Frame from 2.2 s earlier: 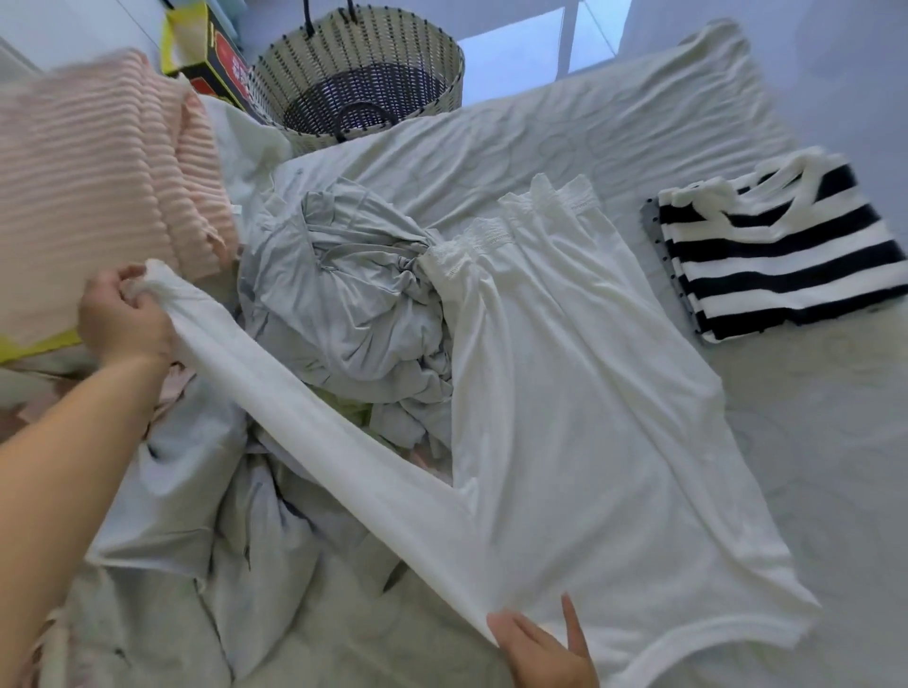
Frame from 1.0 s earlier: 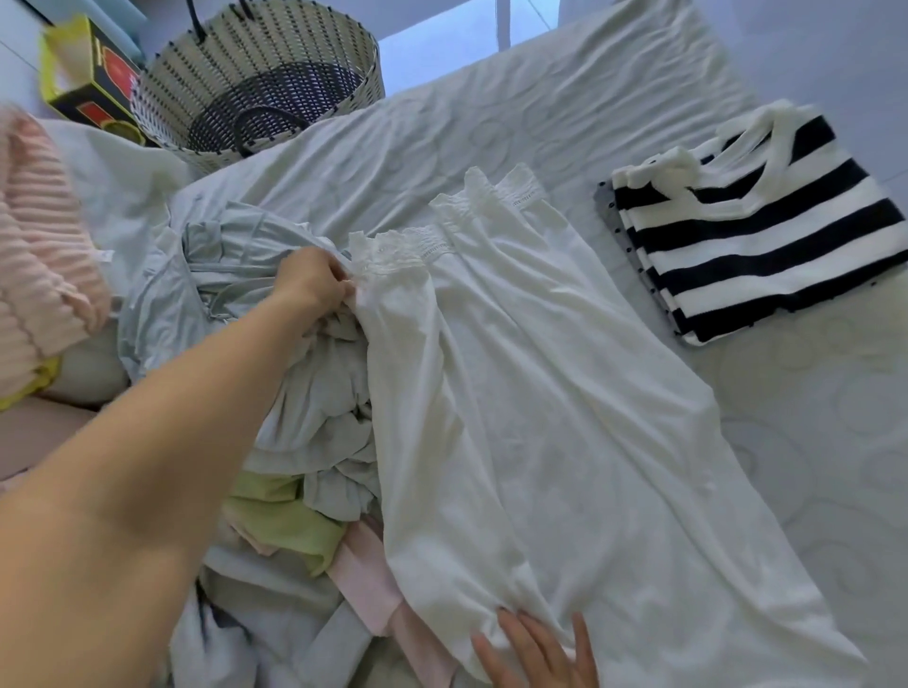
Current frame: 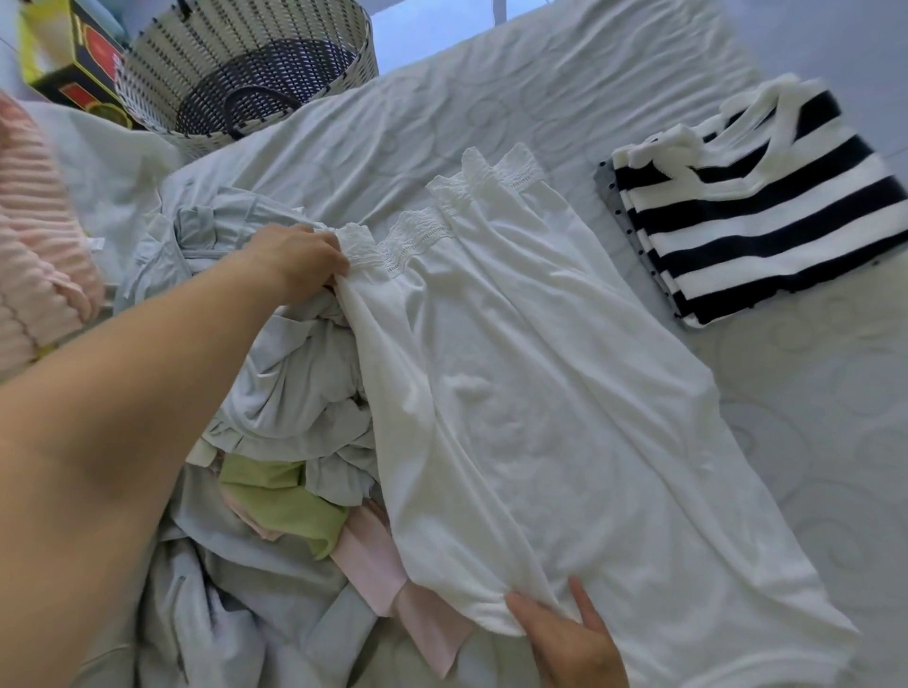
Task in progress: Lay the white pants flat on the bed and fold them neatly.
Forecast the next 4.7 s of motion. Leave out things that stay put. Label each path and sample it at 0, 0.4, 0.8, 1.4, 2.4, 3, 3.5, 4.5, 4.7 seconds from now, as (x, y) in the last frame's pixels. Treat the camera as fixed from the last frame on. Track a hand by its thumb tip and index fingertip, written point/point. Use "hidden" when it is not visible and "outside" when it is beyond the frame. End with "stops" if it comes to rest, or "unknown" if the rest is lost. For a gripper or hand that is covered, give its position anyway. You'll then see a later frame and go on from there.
white long-sleeved garment: (567, 433) (588, 423) (590, 422) (584, 418) (577, 402) (577, 402) (553, 380) (548, 429) (542, 437)
left hand: (335, 276)/(349, 272) (429, 280)/(431, 231) (451, 362)/(429, 324) (491, 398)/(446, 344) (631, 397)/(594, 345) (548, 245)/(561, 182) (501, 196)/(510, 188) (555, 348)/(541, 291) (559, 372)/(545, 316)
right hand: (536, 619)/(513, 594) (612, 577)/(600, 530) (525, 582)/(563, 521) (575, 528)/(576, 487) (764, 534)/(761, 490) (764, 493)/(779, 464) (743, 463)/(729, 451) (658, 551)/(642, 508) (662, 582)/(643, 513)

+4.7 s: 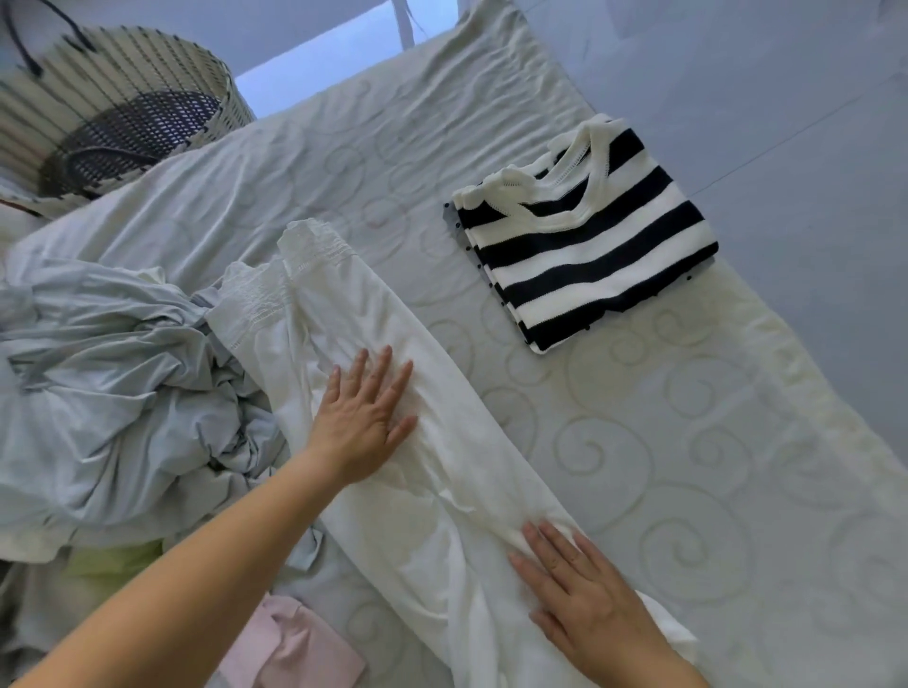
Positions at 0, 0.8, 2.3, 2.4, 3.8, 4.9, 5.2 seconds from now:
white long-sleeved garment: (418, 475) (421, 451) (420, 440) (416, 441) (425, 484) (428, 471) (430, 468)
left hand: (416, 412)/(405, 356) outside/(498, 663) outside/(553, 672) outside/(550, 658) (298, 371)/(322, 396) (298, 396)/(316, 408) (309, 395)/(292, 406)
right hand: (533, 607)/(510, 541) outside/(607, 597) (614, 639)/(594, 628) (595, 646)/(581, 630) (422, 341)/(415, 361) (431, 349)/(438, 360) (431, 349)/(448, 350)

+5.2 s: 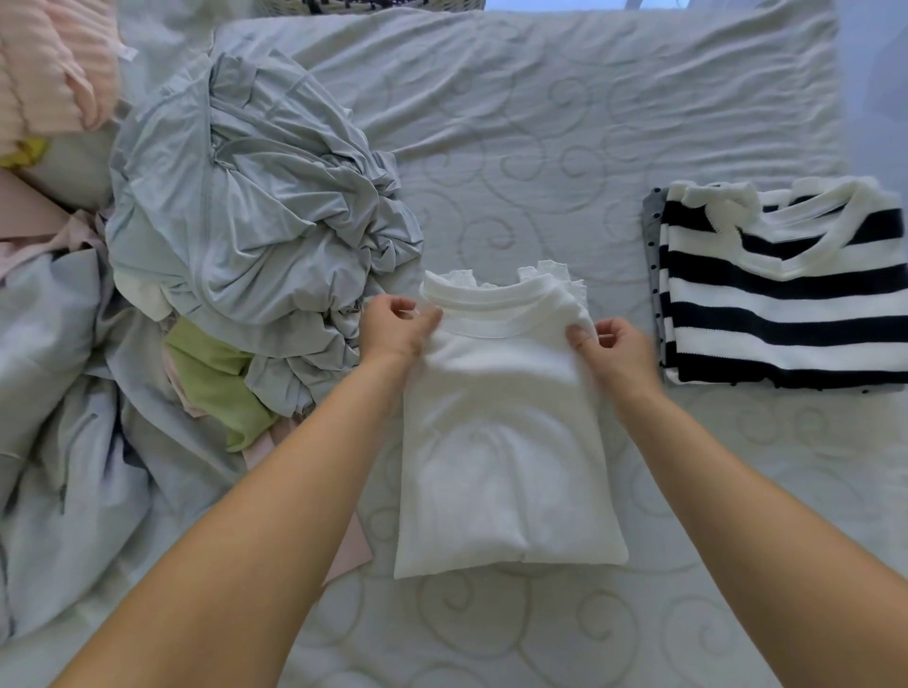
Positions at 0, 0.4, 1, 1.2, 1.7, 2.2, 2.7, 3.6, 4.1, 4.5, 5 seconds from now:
white long-sleeved garment: (506, 426) (505, 421) (507, 414) (507, 419) (506, 428) (513, 301) (502, 464) (507, 468) (649, 391) (752, 284) (713, 285)
left hand: (439, 301)/(416, 302) (489, 396)/(482, 342) (453, 406)/(403, 358) (453, 420)/(451, 366) (451, 407)/(409, 390) (442, 330)/(371, 243) (458, 498)/(383, 436) (459, 449)/(396, 410) (656, 372)/(669, 312) (798, 216)/(781, 153) (779, 300)/(760, 232)
right hand: (569, 321)/(582, 330) (513, 388)/(515, 340) (550, 398)/(597, 349) (556, 410)/(575, 351) (568, 403)/(584, 353) (626, 327)/(629, 290) (575, 501)/(584, 468) (568, 456)/(604, 426) (794, 382)/(809, 341) outside (797, 292)/(812, 236)

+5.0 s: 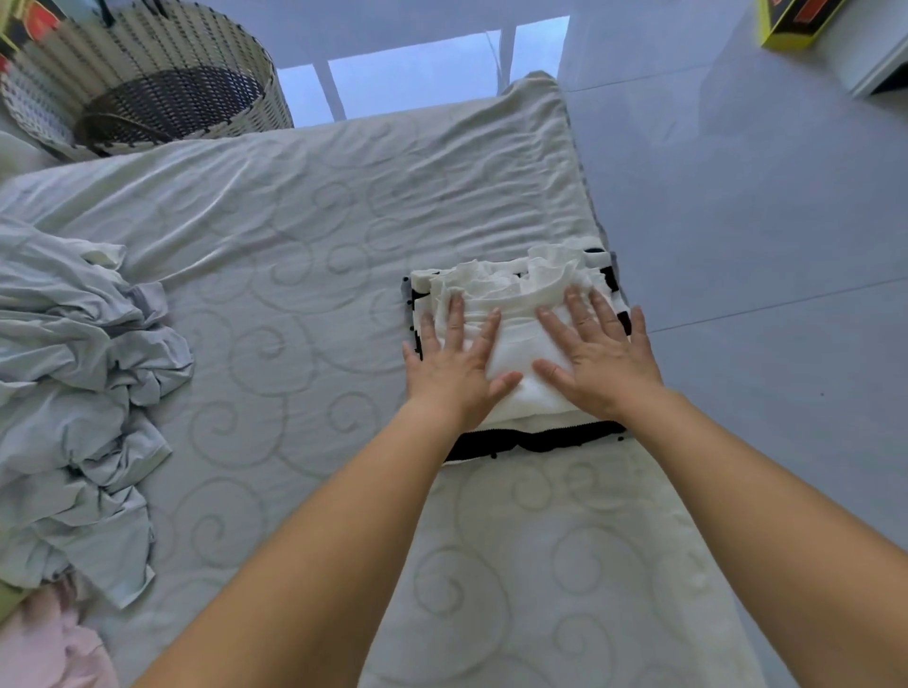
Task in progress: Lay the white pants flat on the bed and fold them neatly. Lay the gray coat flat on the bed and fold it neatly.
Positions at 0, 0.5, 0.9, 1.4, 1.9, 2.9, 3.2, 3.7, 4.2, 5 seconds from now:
white long-sleeved garment: (522, 340) (548, 331) stops
light gray zip-up coat: (78, 376) (78, 376) (78, 376) (78, 376) (95, 375) (115, 396) (81, 404) outside outside hidden
left hand: (520, 367)/(496, 304) (411, 462)/(390, 402) outside outside outside outside outside outside unknown
right hand: (537, 355)/(545, 299) (532, 442)/(538, 368) (274, 532)/(314, 474) outside outside/(40, 276) (76, 303)/(161, 350) (65, 298)/(72, 319) outside unknown

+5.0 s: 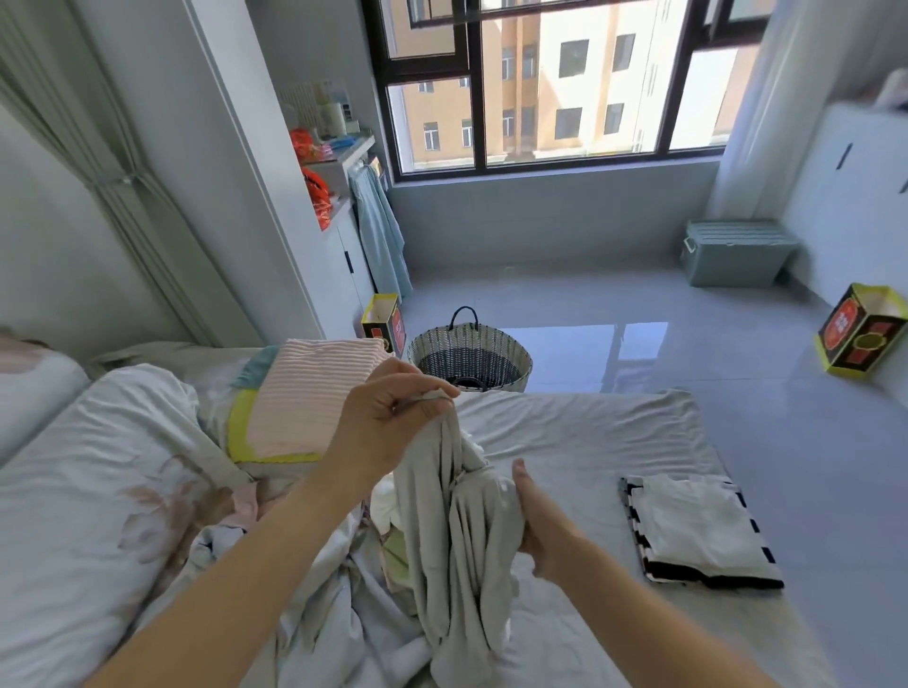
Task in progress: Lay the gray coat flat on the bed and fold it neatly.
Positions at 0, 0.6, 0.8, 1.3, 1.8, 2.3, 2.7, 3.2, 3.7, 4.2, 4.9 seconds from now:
light gray zip-up coat: (457, 539) (520, 573) (543, 567) (557, 540) (586, 516) (593, 611) (526, 602) (506, 608) (506, 608) (509, 608) (517, 625)
left hand: (451, 399)/(462, 381) (468, 553)/(425, 551) (487, 545)/(459, 547) (470, 412)/(482, 342) (471, 344)/(498, 314) (498, 363)/(522, 349) (476, 461)/(491, 453) (452, 585)/(441, 544) outside outside outside
right hand: (502, 457)/(479, 501) (560, 427)/(556, 354) (593, 409)/(558, 354) (671, 352)/(631, 328) (742, 292)/(670, 277) (764, 480)/(685, 373) (592, 476)/(558, 472) (570, 614)/(571, 555) outside outside outside/(660, 674)

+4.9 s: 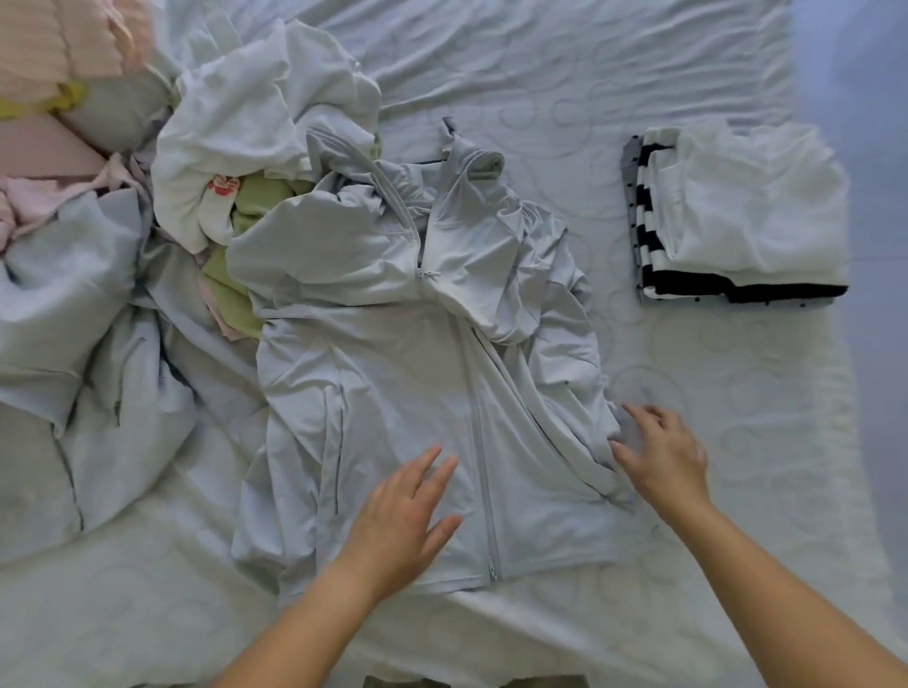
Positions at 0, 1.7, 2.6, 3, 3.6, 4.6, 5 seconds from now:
light gray zip-up coat: (433, 376) (522, 366) (516, 346) (526, 308) (581, 260) (590, 274) (515, 299)
left hand: (458, 510)/(451, 455) (803, 313)/(803, 302) (607, 258)/(600, 208) (627, 244)/(611, 177) (625, 227)/(607, 181) (550, 232)/(556, 215) (613, 388)/(618, 326)
right hand: (613, 444)/(628, 408) (833, 326)/(868, 284) outside outside outside outside outside

